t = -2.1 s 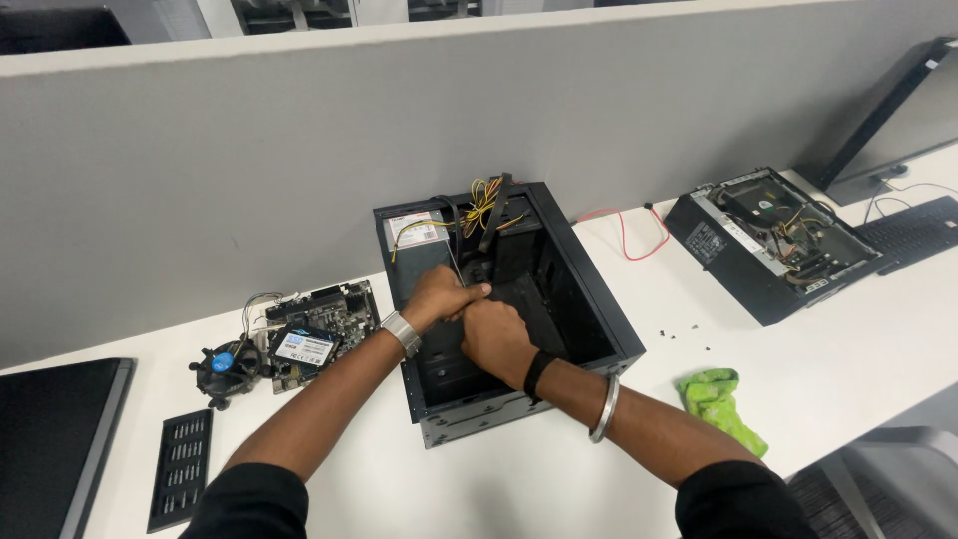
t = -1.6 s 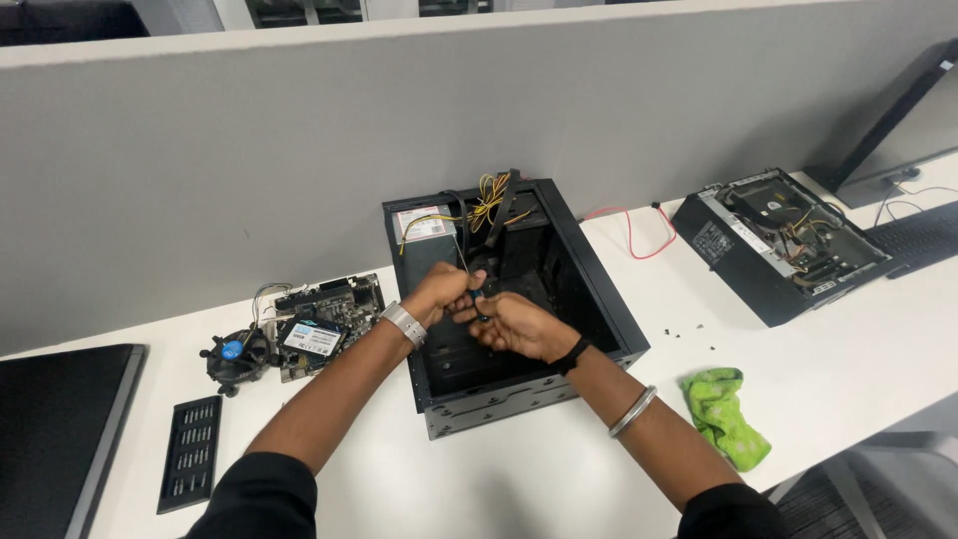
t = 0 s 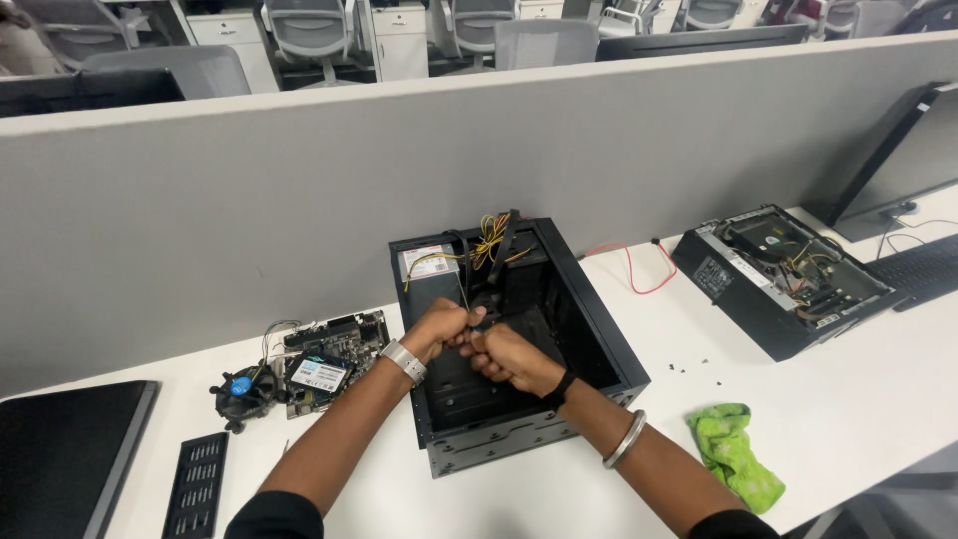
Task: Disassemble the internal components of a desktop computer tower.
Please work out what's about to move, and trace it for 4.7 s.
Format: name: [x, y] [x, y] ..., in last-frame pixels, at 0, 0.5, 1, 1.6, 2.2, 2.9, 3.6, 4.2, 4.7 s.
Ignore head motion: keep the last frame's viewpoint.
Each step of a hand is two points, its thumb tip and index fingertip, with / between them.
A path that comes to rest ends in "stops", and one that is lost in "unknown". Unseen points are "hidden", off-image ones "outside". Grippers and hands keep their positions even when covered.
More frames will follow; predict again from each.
right hand: [470, 335]/[467, 357] [476, 349]/[478, 349] [466, 337]/[467, 354] [478, 345]/[476, 340] [470, 329]/[473, 341] [480, 328]/[480, 322] [471, 331]/[483, 333] [476, 323]/[474, 344] [473, 334]/[487, 332]

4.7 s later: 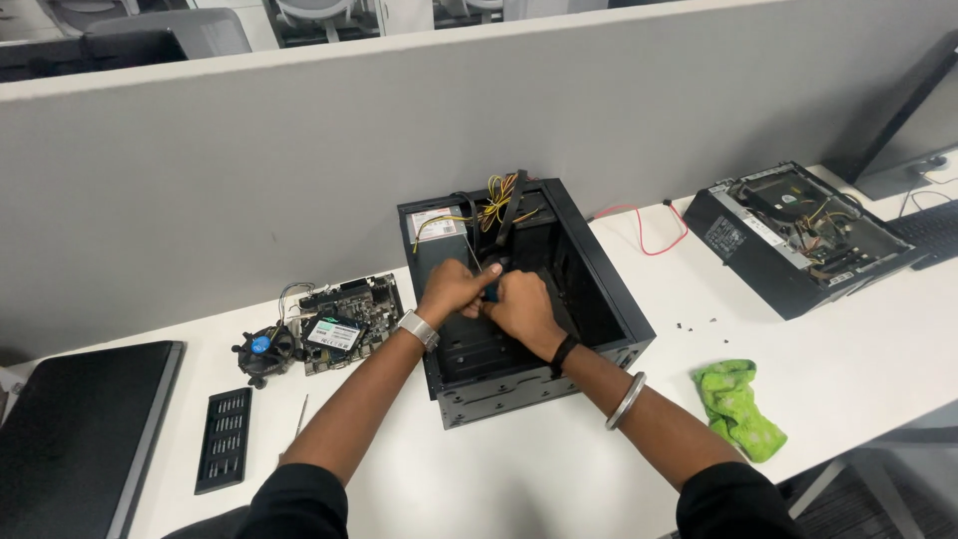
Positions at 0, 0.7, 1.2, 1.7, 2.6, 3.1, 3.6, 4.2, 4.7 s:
blue-handled screwdriver: [482, 277] [481, 278] [482, 277] [480, 278] [477, 278] [480, 284] [478, 281] [472, 285] [434, 262]
left hand: [496, 269]/[477, 297] [488, 270]/[482, 297] [486, 271]/[479, 291] [492, 269]/[476, 292] [494, 276]/[468, 299] [488, 269]/[475, 298] [484, 268]/[476, 288] [473, 272]/[476, 286] [433, 251]/[439, 267]
right hand: [487, 307]/[501, 305] [481, 300]/[488, 305] [474, 304]/[486, 304] [478, 303]/[488, 307] [479, 299]/[487, 308] [483, 296]/[484, 309] [483, 291]/[479, 307] [480, 295]/[482, 308] [505, 261]/[499, 274]

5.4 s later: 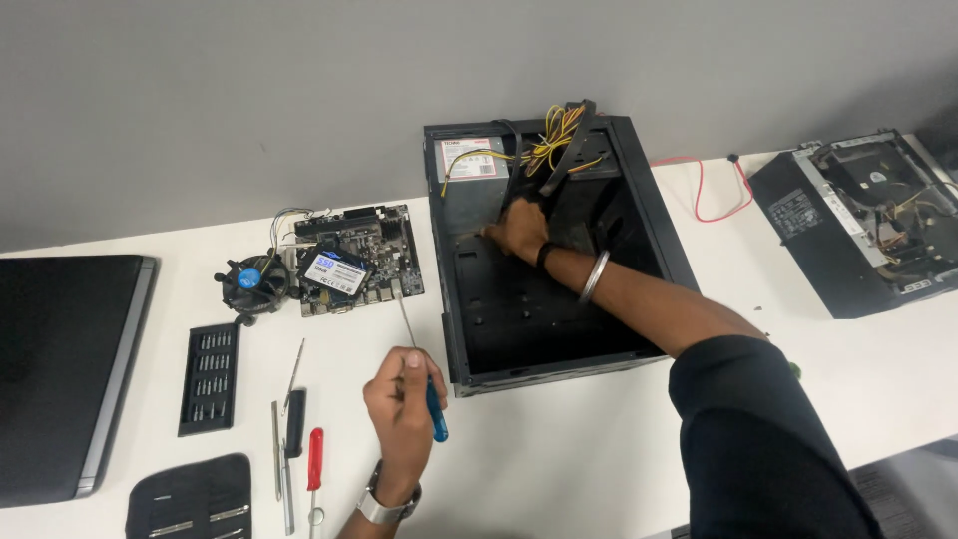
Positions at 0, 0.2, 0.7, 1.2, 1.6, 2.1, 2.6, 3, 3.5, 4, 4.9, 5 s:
blue-handled screwdriver: [421, 367] [443, 379] [439, 378] [436, 374] [434, 371] [451, 360] [437, 360] [449, 358] [425, 343] [490, 208] [494, 252] [495, 255]
small screw: hidden hidden [500, 241] [544, 232] [736, 284] [741, 312] hidden hidden hidden hidden hidden hidden
left hand: [413, 350]/[436, 374] [436, 359]/[454, 383] [434, 362]/[455, 383] [429, 357]/[451, 380] [429, 349]/[447, 370] [450, 338]/[462, 375] [434, 341]/[446, 367] [448, 340]/[462, 371] [429, 324]/[446, 332] [497, 186]/[500, 206] [484, 261]/[463, 254] [490, 272]/[466, 267]
right hand: [486, 234]/[504, 232] [487, 236]/[507, 235] [506, 235]/[513, 241] [556, 235]/[549, 227] [745, 286]/[739, 278] [748, 325]/[746, 314] [782, 325]/[785, 300] [742, 328]/[731, 292] [785, 263]/[763, 254] [502, 239]/[495, 253] [502, 286]/[504, 291] [503, 287]/[503, 289]

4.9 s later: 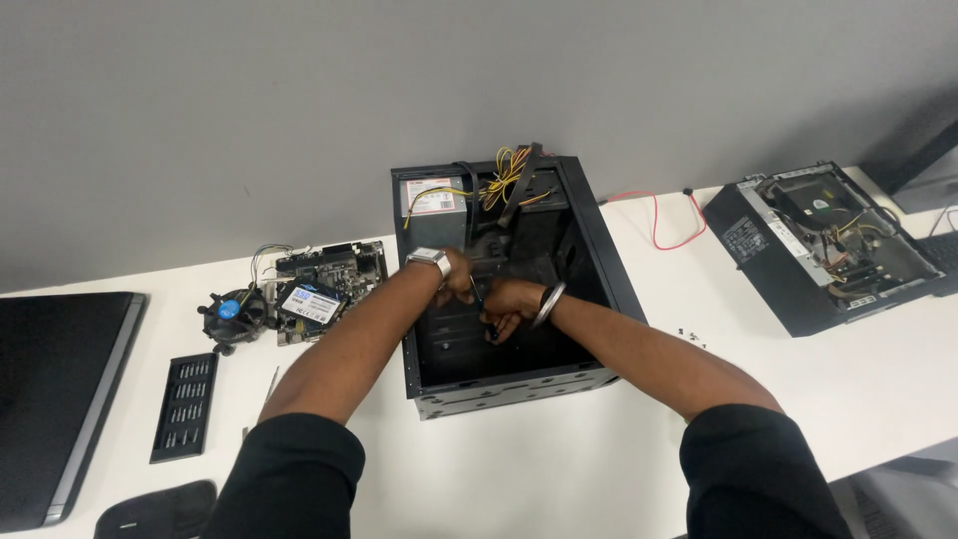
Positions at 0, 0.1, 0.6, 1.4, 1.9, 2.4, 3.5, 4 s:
left hand: [465, 297]/[445, 291] [471, 307]/[448, 303] [448, 333]/[444, 305] [455, 246]/[456, 247] [483, 357]/[481, 348] [484, 361]/[486, 357] [497, 351]/[504, 344] [495, 351]/[497, 344]

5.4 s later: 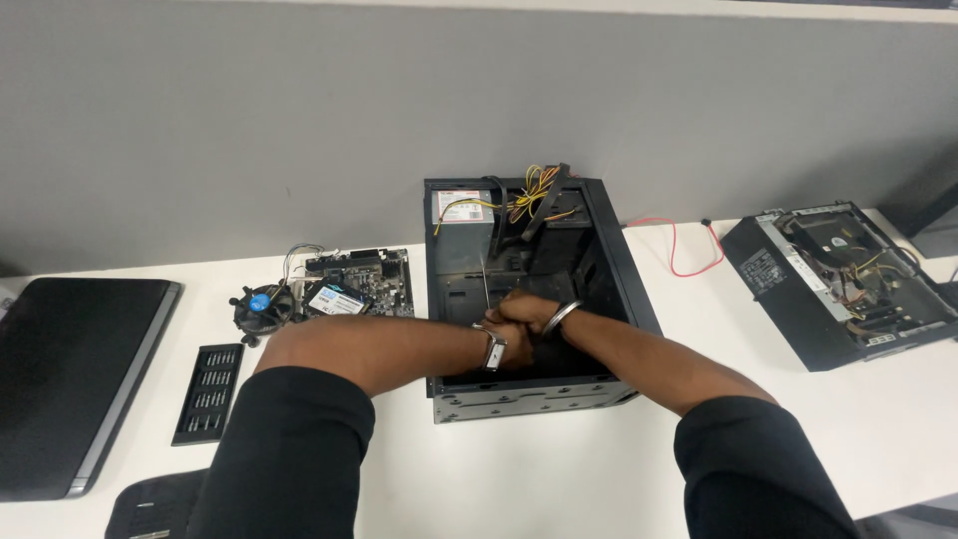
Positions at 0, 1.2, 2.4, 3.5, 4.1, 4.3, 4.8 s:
left hand: [492, 358]/[499, 349] [504, 356]/[524, 348] [485, 382]/[504, 367] [494, 371]/[498, 363] [516, 370]/[524, 361] [512, 372]/[522, 366] [531, 379]/[548, 372]
right hand: [485, 315]/[489, 324] [486, 316]/[501, 320] [484, 312]/[488, 321] [494, 317]/[481, 336] [497, 324]/[490, 332] [498, 323]/[499, 326] [499, 325]/[508, 332]

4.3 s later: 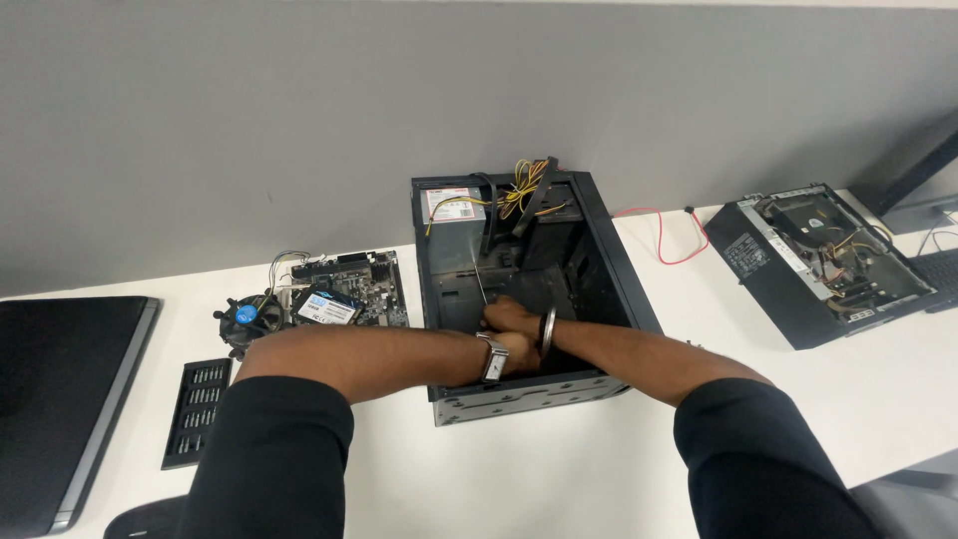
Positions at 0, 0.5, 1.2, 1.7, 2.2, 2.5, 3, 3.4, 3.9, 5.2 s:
left hand: [505, 364]/[514, 358] [523, 371]/[540, 363] [531, 369]/[541, 354] [493, 379]/[476, 377] [500, 410]/[478, 401] [501, 417]/[479, 405] [505, 412]/[479, 402] stops
right hand: [489, 316]/[490, 319] [490, 318]/[499, 325] [487, 309]/[486, 325] [503, 311]/[497, 317] [494, 303]/[494, 311] [499, 306]/[495, 319] [497, 309]/[499, 315] [499, 311]/[509, 312] [500, 297]/[495, 305] [492, 297]/[499, 305]

